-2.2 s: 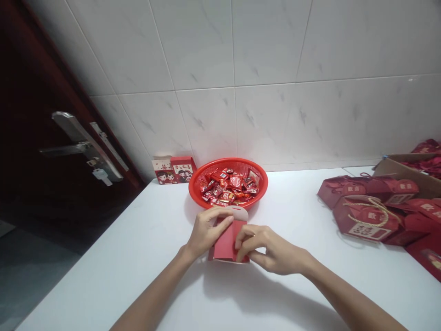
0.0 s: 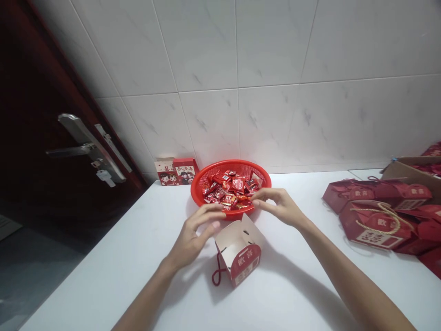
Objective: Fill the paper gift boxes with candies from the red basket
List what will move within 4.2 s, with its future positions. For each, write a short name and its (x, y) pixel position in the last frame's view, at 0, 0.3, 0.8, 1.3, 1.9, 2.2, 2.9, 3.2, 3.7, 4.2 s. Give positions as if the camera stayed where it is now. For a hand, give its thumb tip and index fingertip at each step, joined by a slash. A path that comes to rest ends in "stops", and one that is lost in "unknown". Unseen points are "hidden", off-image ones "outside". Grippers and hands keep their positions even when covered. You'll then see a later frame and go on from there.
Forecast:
handful of red wrapped candies: hidden hidden hidden hidden (248, 174) (244, 174) (240, 180) stops
left hand: (219, 220)/(226, 217) (227, 205)/(233, 196) (228, 196)/(232, 182) (234, 179)/(231, 165) (233, 187)/(231, 166) (233, 188)/(226, 159) (235, 192)/(231, 163) (232, 182)/(230, 164) (233, 180)/(232, 167) (236, 180)/(236, 171)
right hand: (252, 202)/(250, 204) (242, 177)/(242, 179) (241, 182)/(241, 183) (238, 179)/(240, 181) (243, 173)/(247, 174) (241, 177)/(245, 176) (240, 184)/(240, 176) (240, 182)/(240, 174) (240, 180)/(240, 175) (237, 185)/(237, 178)

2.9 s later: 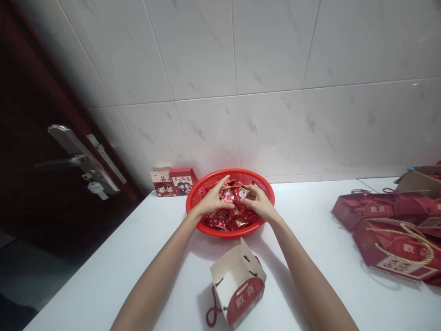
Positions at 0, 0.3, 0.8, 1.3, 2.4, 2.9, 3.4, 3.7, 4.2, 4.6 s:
handful of red wrapped candies: (240, 194) (239, 192) (239, 191) (237, 194) (260, 184) (258, 183) (256, 182) (255, 182) (252, 183) (249, 185)
left hand: (235, 208)/(230, 174) (231, 196)/(230, 176) (232, 194)/(232, 179) (235, 195)/(236, 183) (232, 202)/(238, 198) (250, 200)/(250, 195) (234, 193)/(245, 191) (231, 184)/(238, 179) (237, 184)/(236, 174) (242, 188)/(240, 179)
right hand: (240, 199)/(240, 190) (240, 197)/(240, 188) (240, 195)/(239, 189) (236, 201)/(236, 192) (263, 176)/(262, 177) (263, 176)/(262, 175) (260, 177)/(260, 178) (259, 177)/(258, 177) (254, 179)/(253, 180) (250, 181)/(249, 181)

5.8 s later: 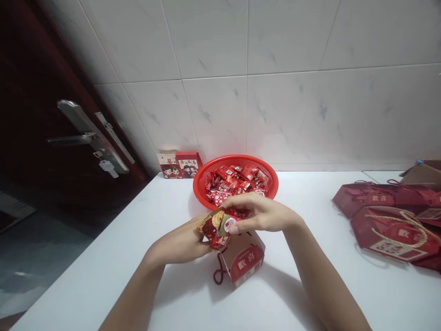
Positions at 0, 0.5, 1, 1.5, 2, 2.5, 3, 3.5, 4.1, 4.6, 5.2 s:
red gift box with red cord handles: (241, 257) (240, 256) (240, 257) (242, 255) (246, 254) (245, 252) (245, 252) (246, 253) (254, 247) (255, 250) (260, 254)
handful of red wrapped candies: (220, 227) (239, 235) (239, 261) (239, 261) (239, 261) hidden hidden hidden hidden hidden hidden
left hand: (228, 242)/(233, 234) (221, 255)/(236, 231) (221, 258)/(241, 225) (226, 258)/(240, 223) (234, 243)/(241, 221) (250, 241)/(255, 225) (248, 244)/(253, 218) (249, 246)/(254, 218) (249, 238)/(253, 240) (256, 245)/(250, 241) (263, 257)/(252, 236)
right hand: (228, 233)/(221, 223) (244, 240)/(236, 239) (248, 248)/(235, 240) (250, 255)/(241, 235) (264, 254)/(267, 232) (264, 255)/(254, 246) (261, 261)/(255, 248) (262, 253)/(257, 247) (267, 237)/(265, 228) (268, 232)/(264, 225) (269, 233)/(259, 225)

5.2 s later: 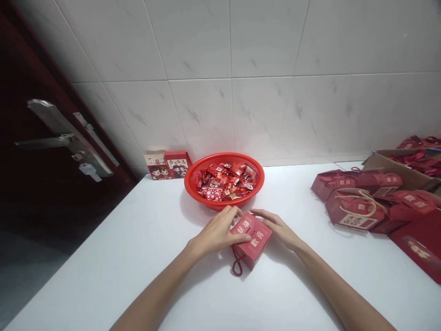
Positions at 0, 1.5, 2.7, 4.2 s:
red gift box with red cord handles: (250, 239) (250, 238) (249, 228) (258, 239)
left hand: (252, 237)/(242, 222) (239, 243)/(243, 208) (237, 223)/(248, 196) (253, 229)/(264, 220)
right hand: (257, 218)/(249, 213) (257, 230)/(254, 231) (247, 220)/(244, 204) (259, 214)/(258, 219)

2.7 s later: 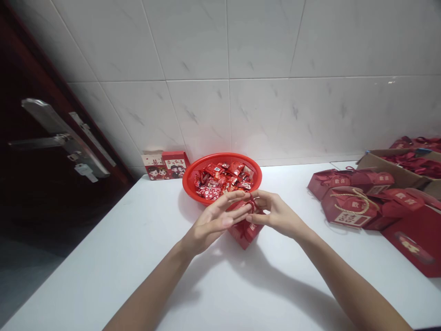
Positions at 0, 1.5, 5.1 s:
red gift box with red cord handles: (247, 225) (255, 237) hidden
cream and red cartoon couple gift box: (154, 165) (154, 165) (146, 185)
left hand: (235, 220)/(246, 195) (251, 228)/(261, 219) (140, 167)/(142, 170)
right hand: (245, 218)/(242, 203) (257, 213)/(256, 217) (251, 239)/(253, 248)

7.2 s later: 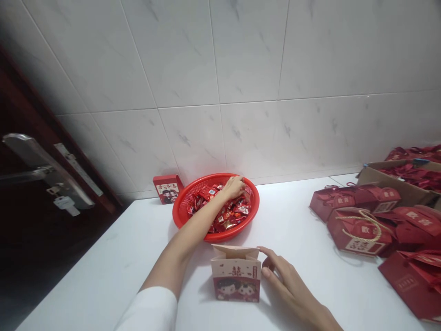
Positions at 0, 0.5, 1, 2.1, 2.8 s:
white and red square snack packet: (246, 192) (242, 183) (243, 179) (230, 180) (232, 182)
left hand: (245, 191)/(245, 193) (236, 184)/(230, 187) (223, 185)/(224, 188) (231, 190)/(232, 190) (233, 192)/(233, 191)
right hand: (264, 268)/(254, 251) (265, 219)/(260, 213) (243, 185)/(240, 181) (232, 187)/(230, 185) (233, 189)/(233, 186)

